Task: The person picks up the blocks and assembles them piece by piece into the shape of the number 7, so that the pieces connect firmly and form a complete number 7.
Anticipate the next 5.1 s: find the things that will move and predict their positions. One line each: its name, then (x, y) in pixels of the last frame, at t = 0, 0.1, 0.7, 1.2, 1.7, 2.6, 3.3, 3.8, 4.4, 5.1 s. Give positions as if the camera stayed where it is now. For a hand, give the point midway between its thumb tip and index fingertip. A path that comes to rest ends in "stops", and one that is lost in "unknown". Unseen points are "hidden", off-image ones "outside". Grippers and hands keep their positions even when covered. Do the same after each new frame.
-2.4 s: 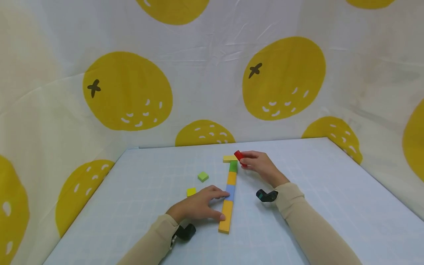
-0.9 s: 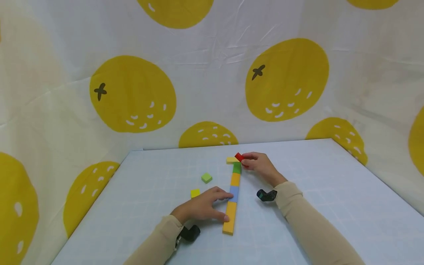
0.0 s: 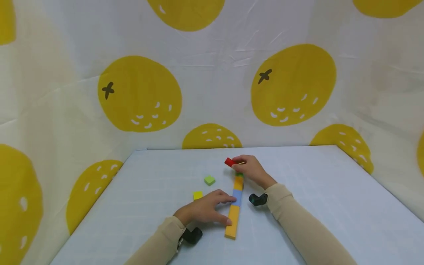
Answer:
red rectangular block: (231, 163) (230, 161) (228, 155) (223, 156) (221, 157) (220, 162) stops
right hand: (231, 164) (230, 162) (228, 156) (224, 156) (222, 158) (221, 162) (223, 163) (226, 163) (228, 164) (234, 159)

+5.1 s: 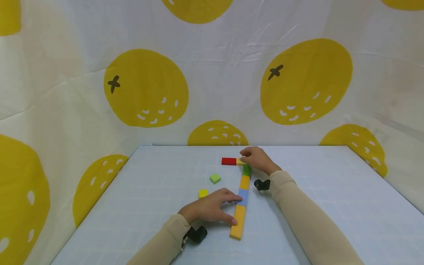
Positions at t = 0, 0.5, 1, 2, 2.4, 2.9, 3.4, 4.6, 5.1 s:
small yellow square block: (203, 194) (203, 194) (203, 194) (203, 194) (203, 194) (204, 194) (204, 193) (205, 192) (206, 184)
left hand: (241, 213) (241, 213) (241, 213) (208, 191) (206, 194) (206, 196) (206, 196) (207, 194) (208, 187)
right hand: (241, 157) (252, 162) (253, 180) (251, 193) (246, 199) (243, 204) (242, 208) stops

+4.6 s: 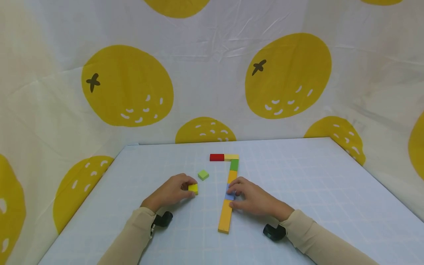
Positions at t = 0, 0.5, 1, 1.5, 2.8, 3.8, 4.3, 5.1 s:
small yellow square block: (193, 189) (193, 182) (192, 168) (193, 162) (203, 157) (206, 157) stops
left hand: (195, 192) (195, 184) (194, 170) (194, 164) (204, 159) (206, 158) stops

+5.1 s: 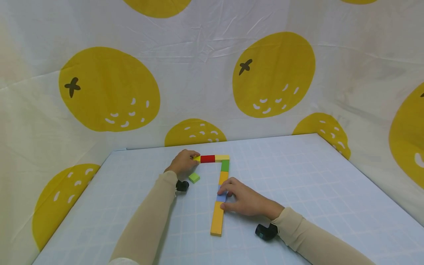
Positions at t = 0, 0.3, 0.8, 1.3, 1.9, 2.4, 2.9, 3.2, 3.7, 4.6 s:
light green square block: (194, 177) (194, 177) (194, 177) (194, 177) (195, 177) (194, 177) (194, 175) (193, 173) (190, 169) (187, 164)
left hand: (198, 160) (196, 159) (190, 166) (190, 176) (193, 178) (194, 179) (194, 178) (192, 175) (190, 171) (187, 166)

